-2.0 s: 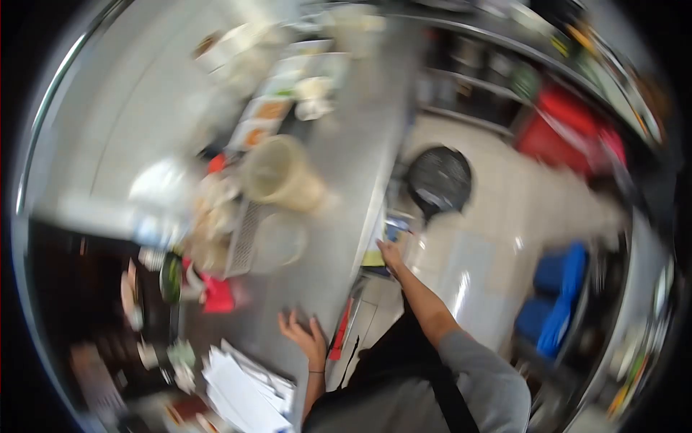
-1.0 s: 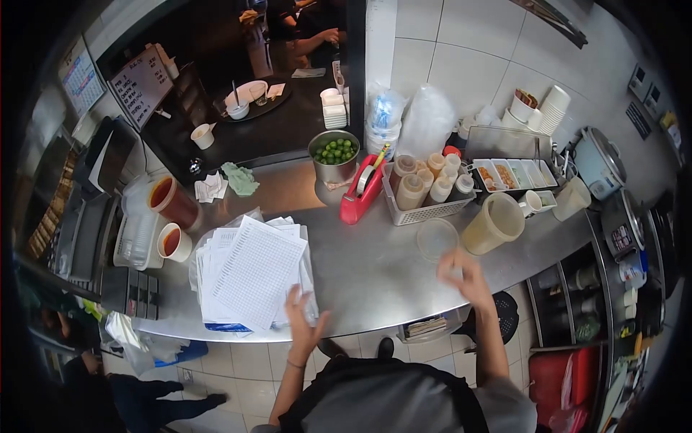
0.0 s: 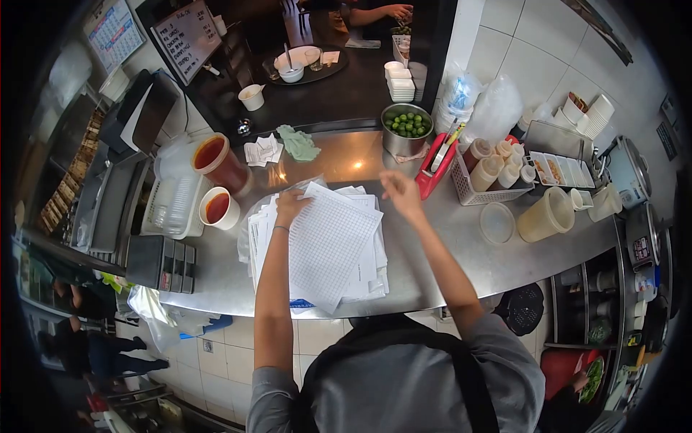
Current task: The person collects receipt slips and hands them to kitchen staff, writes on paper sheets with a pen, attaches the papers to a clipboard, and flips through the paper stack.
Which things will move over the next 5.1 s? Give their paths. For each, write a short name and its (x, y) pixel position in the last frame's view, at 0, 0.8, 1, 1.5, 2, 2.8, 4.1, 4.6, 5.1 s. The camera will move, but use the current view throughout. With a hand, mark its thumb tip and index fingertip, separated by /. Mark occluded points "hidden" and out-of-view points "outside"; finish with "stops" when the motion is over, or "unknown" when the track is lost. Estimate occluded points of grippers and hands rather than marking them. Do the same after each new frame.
white sheet with dense grid: (327, 247) (237, 268) (279, 274) (291, 277) (287, 272) (303, 264) hidden hidden hidden
white printed form sheet: hidden (313, 255) (337, 254) (337, 255) (334, 246) (336, 213) (293, 266) (289, 270) (303, 276)
thick stack of white papers: (322, 249) (322, 249) (322, 249) (322, 249) (322, 249) (322, 249) (322, 249) (324, 224) (321, 228)
left hand: (308, 200)/(300, 194) (239, 225)/(242, 221) (286, 230)/(285, 228) (301, 238)/(301, 234) (294, 229)/(295, 225) (307, 221)/(308, 221) (275, 231)/(272, 222) (281, 237)/(281, 231) (293, 241)/(295, 236)
right hand: (385, 180)/(384, 177) (357, 214)/(364, 200) (352, 225)/(359, 211) (361, 200)/(361, 198) (369, 210)/(373, 201) (335, 237)/(343, 235) (365, 213)/(369, 208) (357, 220)/(359, 208) (345, 250)/(340, 243)

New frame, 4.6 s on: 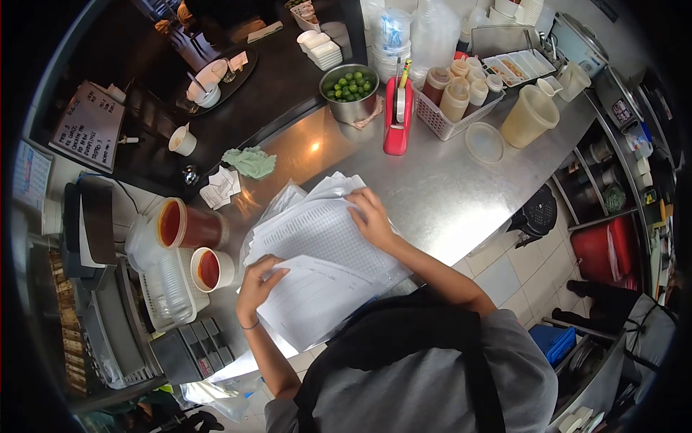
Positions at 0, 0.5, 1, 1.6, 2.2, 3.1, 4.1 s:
white printed form sheet: (311, 298) (329, 296) (330, 283) (335, 294) (329, 296) (313, 308) (339, 288)
thick stack of white papers: (319, 229) (311, 235) (320, 216) (326, 228) (314, 227) (302, 242) (319, 217)
left hand: (286, 273)/(283, 266) (300, 269)/(299, 263) (304, 253)/(301, 245) (299, 267)/(297, 266) (298, 263)/(298, 258) (302, 277)/(298, 277) (304, 254)/(308, 245)
right hand: (352, 212)/(348, 199) (358, 251)/(349, 246) (356, 216)/(351, 212) (343, 186)/(344, 183) (361, 251)/(355, 247) (366, 264)/(349, 250) (370, 246)/(360, 222)

